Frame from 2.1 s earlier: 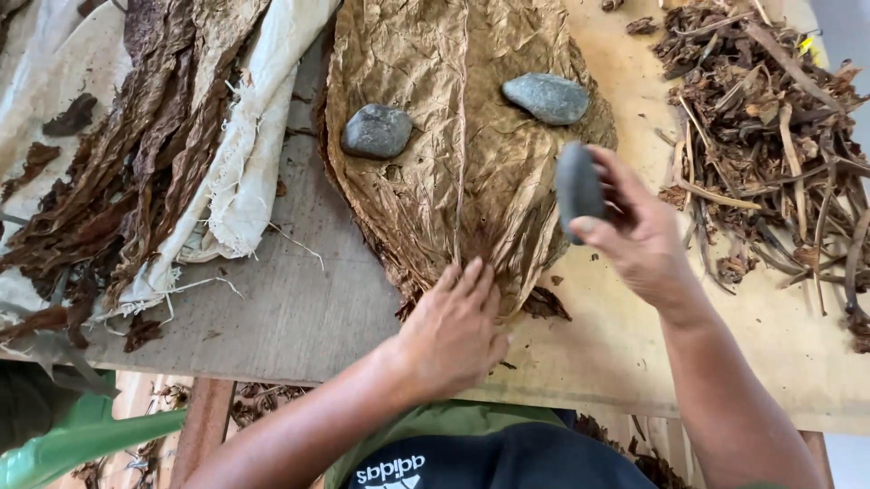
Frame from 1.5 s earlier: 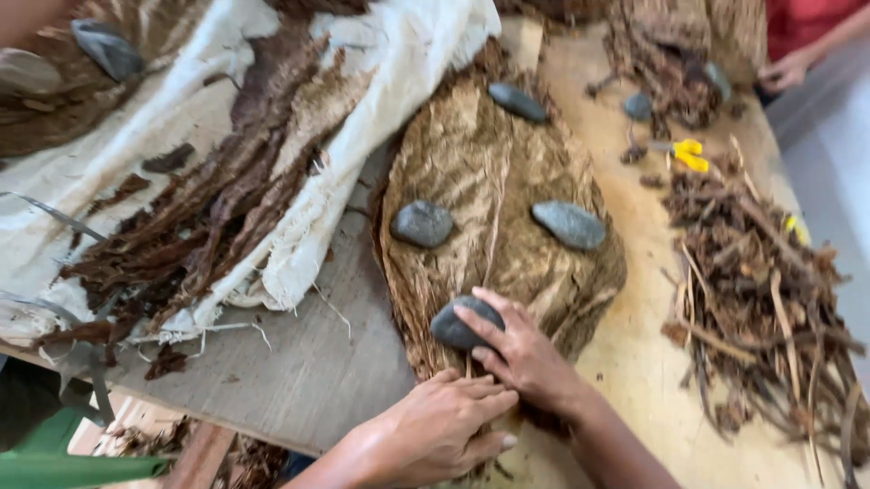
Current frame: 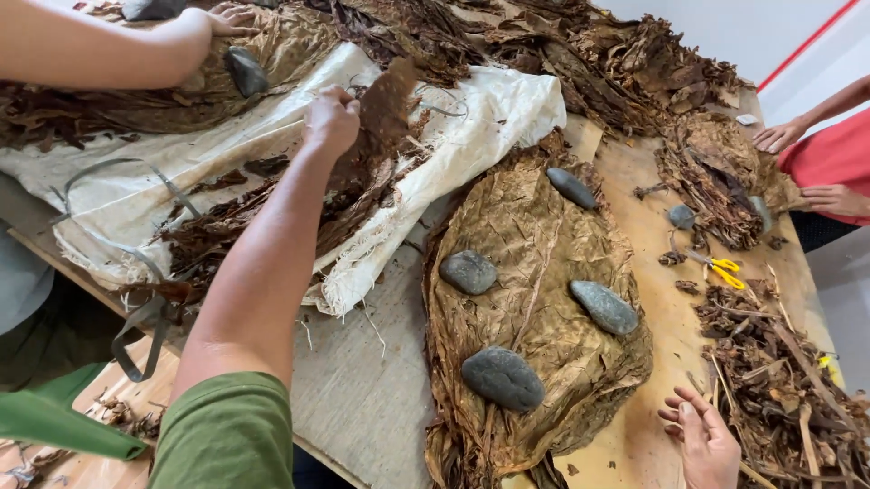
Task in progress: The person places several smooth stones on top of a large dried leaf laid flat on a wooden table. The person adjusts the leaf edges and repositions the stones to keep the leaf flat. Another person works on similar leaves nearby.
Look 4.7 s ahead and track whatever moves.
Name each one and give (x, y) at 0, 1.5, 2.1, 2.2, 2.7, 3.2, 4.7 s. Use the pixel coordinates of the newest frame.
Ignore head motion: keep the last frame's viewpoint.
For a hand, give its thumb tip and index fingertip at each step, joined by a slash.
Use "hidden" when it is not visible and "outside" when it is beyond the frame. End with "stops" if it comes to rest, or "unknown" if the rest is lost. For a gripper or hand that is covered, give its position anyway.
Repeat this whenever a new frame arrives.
large brown dried tobacco leaf: (377, 122) (335, 171) (336, 93) (334, 90) (462, 75) (653, 240) (578, 267)
left hand: (356, 106)/(358, 107) (309, 179)/(312, 181) (278, 97)/(290, 96) (289, 88)/(299, 94) (441, 102)/(451, 105) (630, 318)/(627, 315) (564, 257)/(572, 272)
right hand: (684, 405)/(677, 390) (664, 412)/(658, 395) (662, 408)/(656, 393) (661, 409)/(655, 394) (678, 374)/(662, 360) (674, 241)/(670, 213) (584, 269)/(596, 269)

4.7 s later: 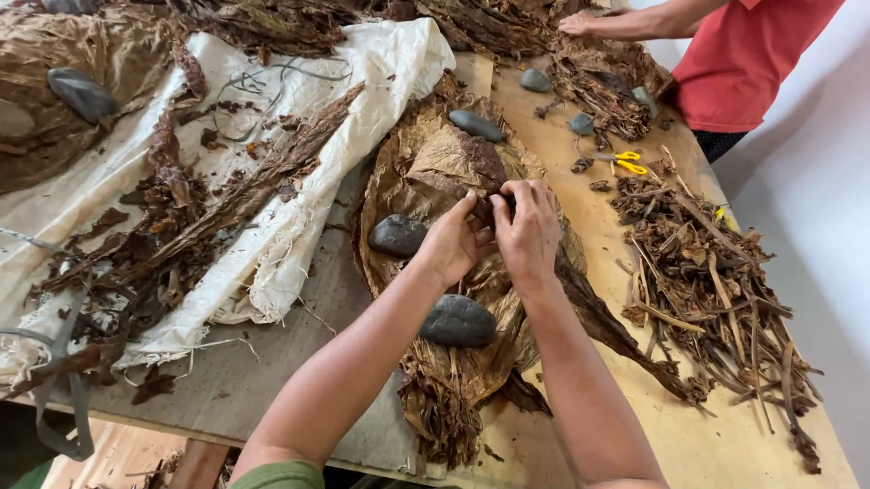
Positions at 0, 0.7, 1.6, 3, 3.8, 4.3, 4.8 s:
large brown dried tobacco leaf: (489, 197) (525, 200) (573, 184) (654, 157) (482, 189) (487, 206) (483, 195)
left hand: (475, 191)/(486, 204) (458, 192)/(466, 202) (529, 222)/(524, 218) (491, 105)/(490, 108) (485, 227)/(472, 227) (444, 241)/(449, 233) (447, 208)/(427, 205)
right hand: (494, 197)/(505, 193) (599, 159)/(597, 160) (671, 133)/(664, 138) (727, 119)/(724, 101) (525, 219)/(528, 214) (534, 235)/(539, 234) (529, 207)/(529, 205)

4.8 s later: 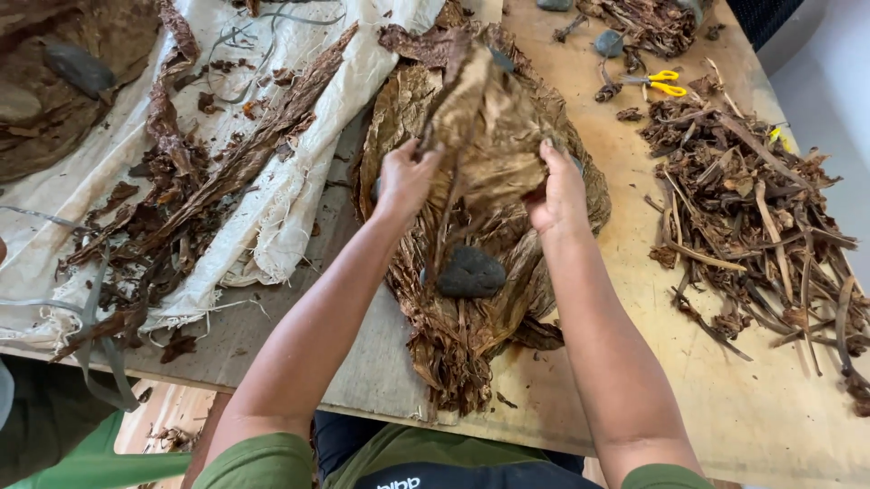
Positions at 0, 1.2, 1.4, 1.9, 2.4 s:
large brown dried tobacco leaf: (487, 133) (494, 148) (490, 146) (488, 141) (473, 150)
left hand: (445, 152)/(426, 150) (464, 169)/(450, 169) (468, 172)/(453, 172) (449, 161)/(448, 159) (425, 125)/(403, 129)
right hand: (540, 142)/(540, 141) (559, 141)/(543, 143) (542, 134)/(526, 137) stops

